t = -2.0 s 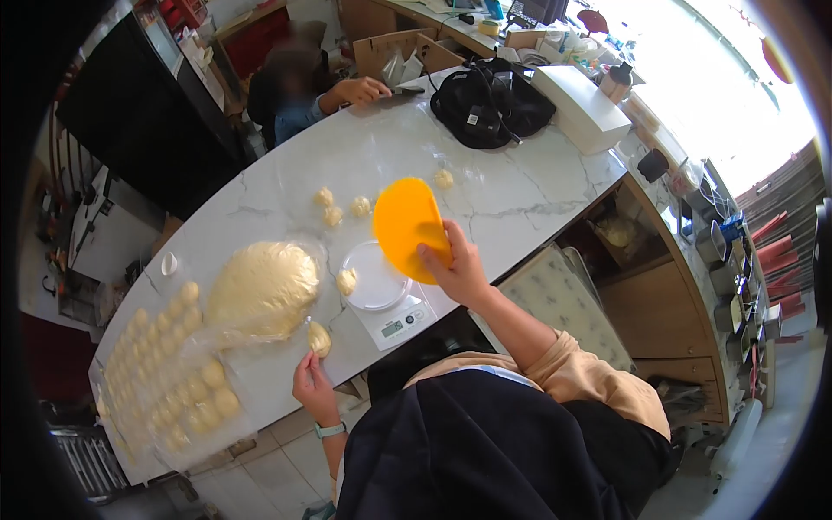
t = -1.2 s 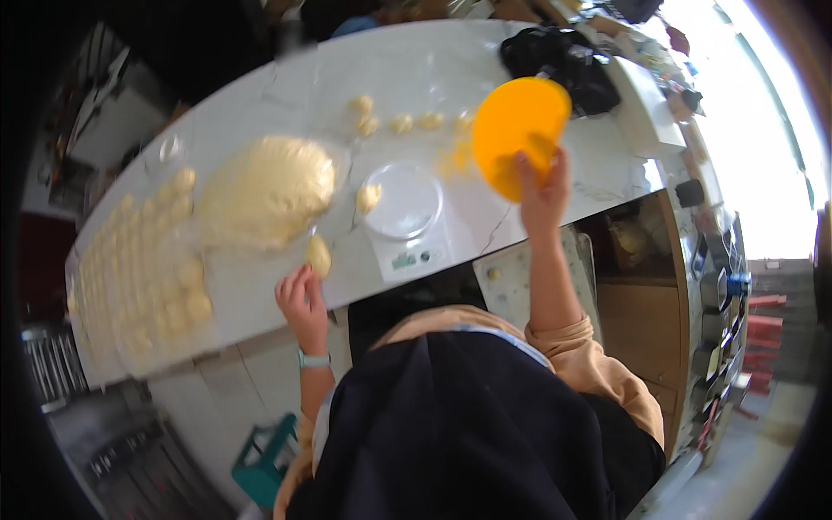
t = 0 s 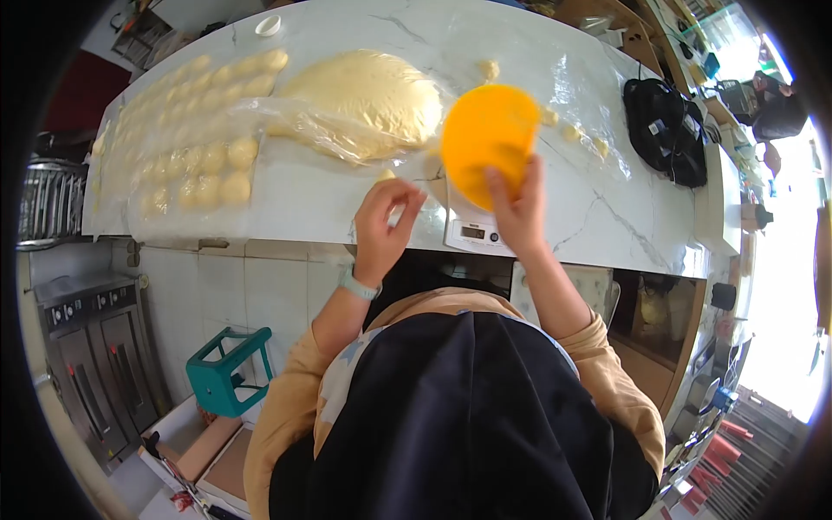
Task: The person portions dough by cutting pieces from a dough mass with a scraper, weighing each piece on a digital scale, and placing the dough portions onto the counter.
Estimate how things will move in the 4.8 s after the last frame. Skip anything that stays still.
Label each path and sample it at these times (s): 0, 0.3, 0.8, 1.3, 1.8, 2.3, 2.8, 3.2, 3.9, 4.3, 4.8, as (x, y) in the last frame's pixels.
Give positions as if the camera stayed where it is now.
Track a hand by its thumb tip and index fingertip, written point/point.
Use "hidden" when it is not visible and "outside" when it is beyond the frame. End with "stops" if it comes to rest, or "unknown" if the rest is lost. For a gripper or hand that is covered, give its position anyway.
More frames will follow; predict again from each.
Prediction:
orange plastic dough scraper: (489, 143) (606, 159) (644, 201) (625, 184) (616, 152) (650, 103) (632, 172) (372, 161) (575, 133) (614, 161) (623, 170)
small dough piece: (386, 177) (386, 177) (386, 177) (386, 177) (386, 177) (386, 177) (386, 177) (384, 199) (385, 179) (384, 181) hidden
clear plastic sheet: (553, 91) (553, 91) (553, 91) (553, 91) (548, 89) (575, 82) (551, 81) stops
left hand: (418, 201)/(413, 185) (455, 158)/(457, 145) (447, 163)/(448, 158) (433, 168)/(418, 163) (500, 164)/(499, 153) (617, 118)/(618, 112) (538, 191)/(549, 164) (394, 209)/(372, 191) (450, 172)/(455, 163) (384, 195)/(380, 177) (412, 202)/(413, 181)
right hand: (490, 173)/(507, 155) (601, 180)/(620, 171) (651, 215)/(651, 204) (636, 197)/(628, 185) (625, 162)/(617, 157) (663, 113)/(652, 109) (644, 179)/(638, 173) (405, 175)/(399, 154) (575, 157)/(586, 148) (614, 180)/(623, 174) (625, 187)/(632, 182)

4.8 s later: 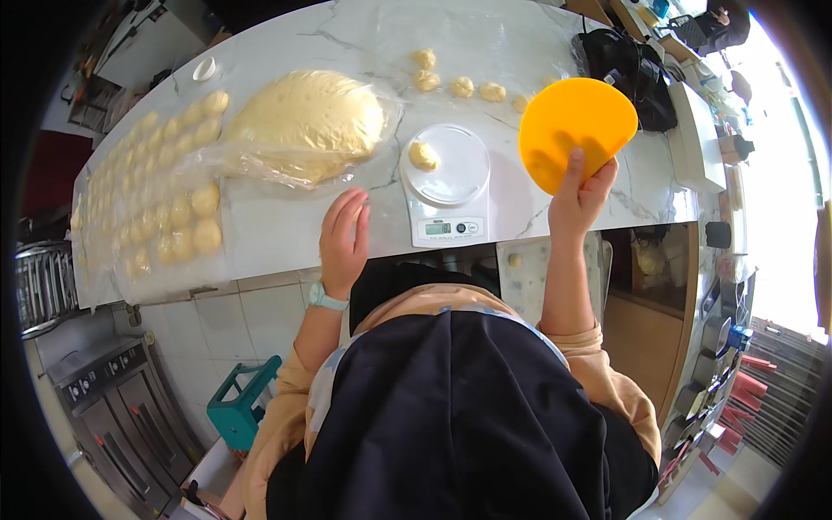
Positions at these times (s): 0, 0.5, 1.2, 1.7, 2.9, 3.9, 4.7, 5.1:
orange plastic dough scraper: (576, 133) (613, 151) (612, 42) (589, 107) (594, 138) (591, 144) stops
small dough piece: (424, 156) (435, 148) hidden hidden (524, 77) stops
clear plastic sheet: (468, 55) (468, 55) (551, 39) (523, 68) (498, 65) stops
left hand: (367, 214)/(363, 194) (442, 155)/(446, 138) (544, 74)/(538, 70) (543, 100)/(547, 77) (376, 201)/(363, 176) (357, 217)/(356, 197) (364, 219)/(352, 196) (379, 216)/(373, 196)
right hand: (580, 150)/(589, 143) (618, 159)/(611, 149) (626, 51)/(616, 46) (600, 113)/(590, 108) (601, 149)/(602, 144) (599, 157)/(598, 155) (600, 156)/(598, 154) (602, 155)/(605, 148)

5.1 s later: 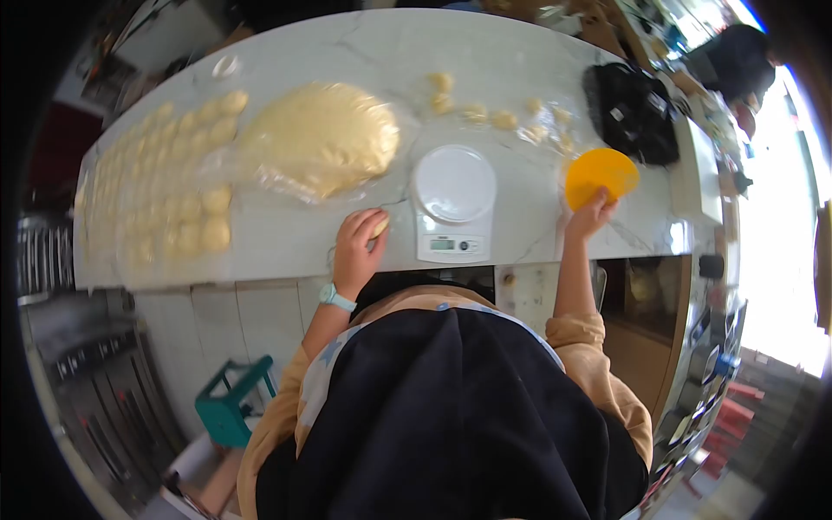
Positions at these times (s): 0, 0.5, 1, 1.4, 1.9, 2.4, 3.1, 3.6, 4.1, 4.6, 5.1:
orange plastic dough scraper: (599, 179) (374, 197) (477, 176) (579, 204) (574, 203) (568, 200) (473, 154) (582, 210) (579, 166) (559, 121) (564, 114)
small dough piece: (378, 226) (374, 228) (385, 207) (453, 178) (453, 178) (453, 178) (453, 178) (453, 178) (454, 180) hidden hidden
clear plastic sheet: (501, 94) (501, 94) (501, 94) (501, 94) (501, 94) (501, 94) (501, 94) (501, 94) (501, 94) (500, 85) (504, 77)
left hand: (388, 233)/(384, 214) (380, 236)/(372, 219) (377, 195)/(388, 194) (428, 198)/(418, 174) (409, 223)/(410, 215) (398, 228)/(392, 218) (414, 202)/(409, 188) (400, 196)/(401, 181) (452, 185)/(450, 176) (508, 176)/(518, 164) (531, 115)/(530, 92)
right hand: (603, 189)/(606, 182) (391, 205)/(392, 182) (485, 196)/(496, 180) (584, 224)/(597, 215) (585, 213)/(592, 208) (579, 207)/(581, 200) (482, 171)/(498, 143) (592, 215)/(593, 207) (585, 171)/(577, 161) (575, 123)/(564, 119) (580, 118)/(567, 113)

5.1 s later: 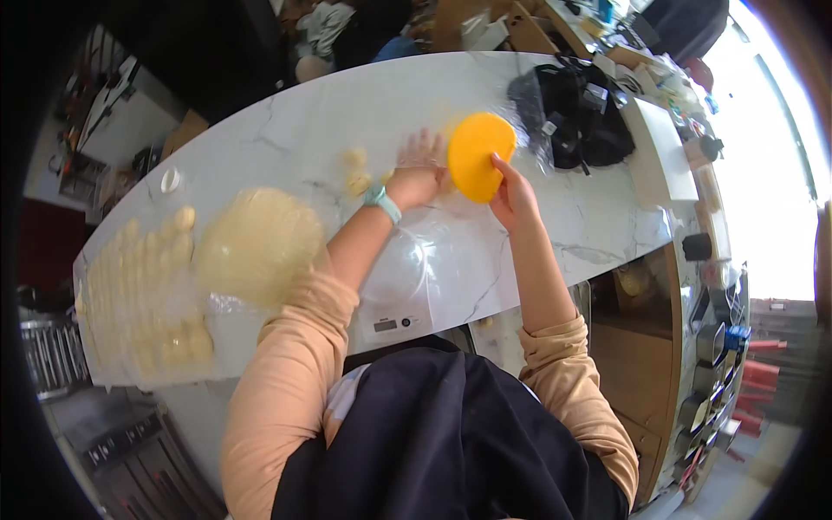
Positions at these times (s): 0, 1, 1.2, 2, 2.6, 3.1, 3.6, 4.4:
orange plastic dough scraper: (480, 156) (168, 286) (166, 285) (205, 285) (249, 296) (275, 301) (420, 325) (417, 343)
long dough strip: hidden hidden hidden (246, 304) (263, 336) (250, 366) (316, 306) (314, 307)
crinkled clear plastic wrap: (260, 251) (202, 239) (261, 239) stops
left hand: (446, 168)/(441, 142) (130, 270)/(140, 264) (195, 297)/(188, 289) (246, 320)/(231, 302) (251, 353)/(254, 312) (220, 370)/(265, 356) (314, 345)/(298, 295) (323, 329)/(307, 279)
right hand: (498, 156)/(484, 153) (178, 289)/(175, 275) (175, 283)/(168, 274) (220, 287)/(214, 277) (263, 304)/(256, 293) (285, 311)/(286, 293) (422, 343)/(440, 329) (418, 358)/(437, 347)

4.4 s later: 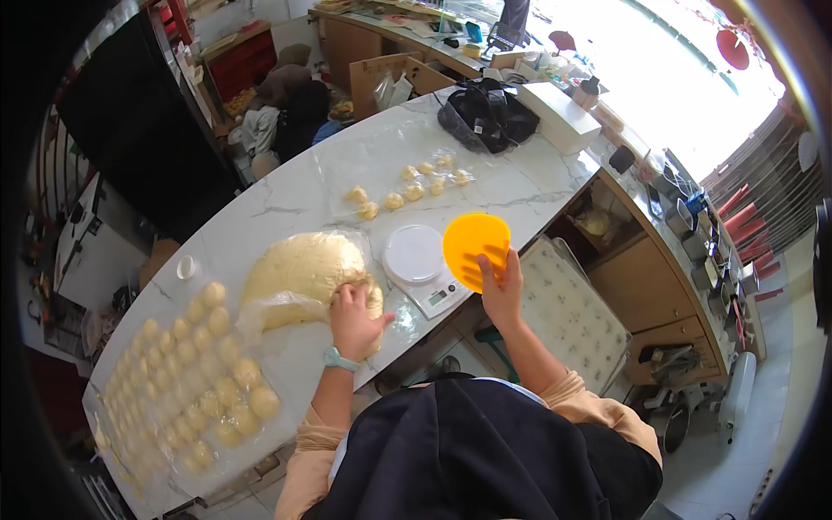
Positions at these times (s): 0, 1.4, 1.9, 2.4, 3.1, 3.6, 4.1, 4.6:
orange plastic dough scraper: (476, 250) (371, 313) (345, 343) (484, 223) (516, 202) (505, 219) (395, 305) (492, 240)
long dough strip: (372, 312) (355, 340) (366, 313) stops
small dough piece: hidden hidden (346, 372) (409, 254) (408, 256) (407, 277) (396, 337) (402, 255)
left hand: (390, 320)/(364, 279) (363, 365)/(341, 344) (350, 368)/(338, 362) (418, 264)/(400, 250) (382, 324)/(357, 309) (420, 278)/(415, 266) (403, 328)/(394, 324) (407, 304)/(403, 300)
right hand: (482, 257)/(489, 247) (381, 315)/(378, 293) (359, 355)/(355, 334) (494, 224)/(505, 207) (527, 202)/(530, 189) (515, 221)/(519, 203) (412, 316)/(403, 295) (499, 242)/(507, 226)

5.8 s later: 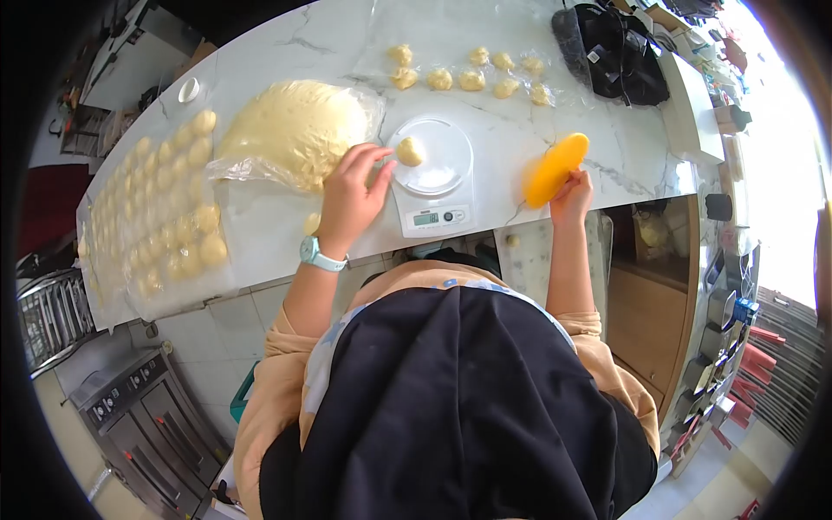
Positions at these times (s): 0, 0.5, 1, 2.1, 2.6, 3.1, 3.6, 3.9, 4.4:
orange plastic dough scraper: (555, 169) (512, 111) (532, 80) (279, 222) (502, 127) (577, 154) (580, 160) (563, 158) (376, 199)
small dough piece: (411, 151) (424, 112) (449, 52) stops
small dough piece: hidden hidden hidden (304, 252) (415, 152) (420, 154) (420, 154) (427, 156) (379, 243)
clear plastic sheet: (462, 52) (466, 41) (484, 34) (460, 49) stops
left hand: (394, 166)/(388, 153) (440, 113)/(438, 101) (457, 55)/(451, 40) (314, 249)/(297, 238) (425, 168)/(409, 134) (345, 236)/(323, 213) (358, 232)/(327, 215) (435, 169)/(424, 145) (376, 256)/(384, 239)
right hand: (576, 163)/(562, 153) (502, 80)/(494, 71) (523, 57)/(502, 49) (295, 240)/(287, 212) (519, 130)/(543, 120) (596, 158)/(611, 149) (601, 164)/(614, 155) (584, 161)/(601, 150) (386, 212)/(388, 180)

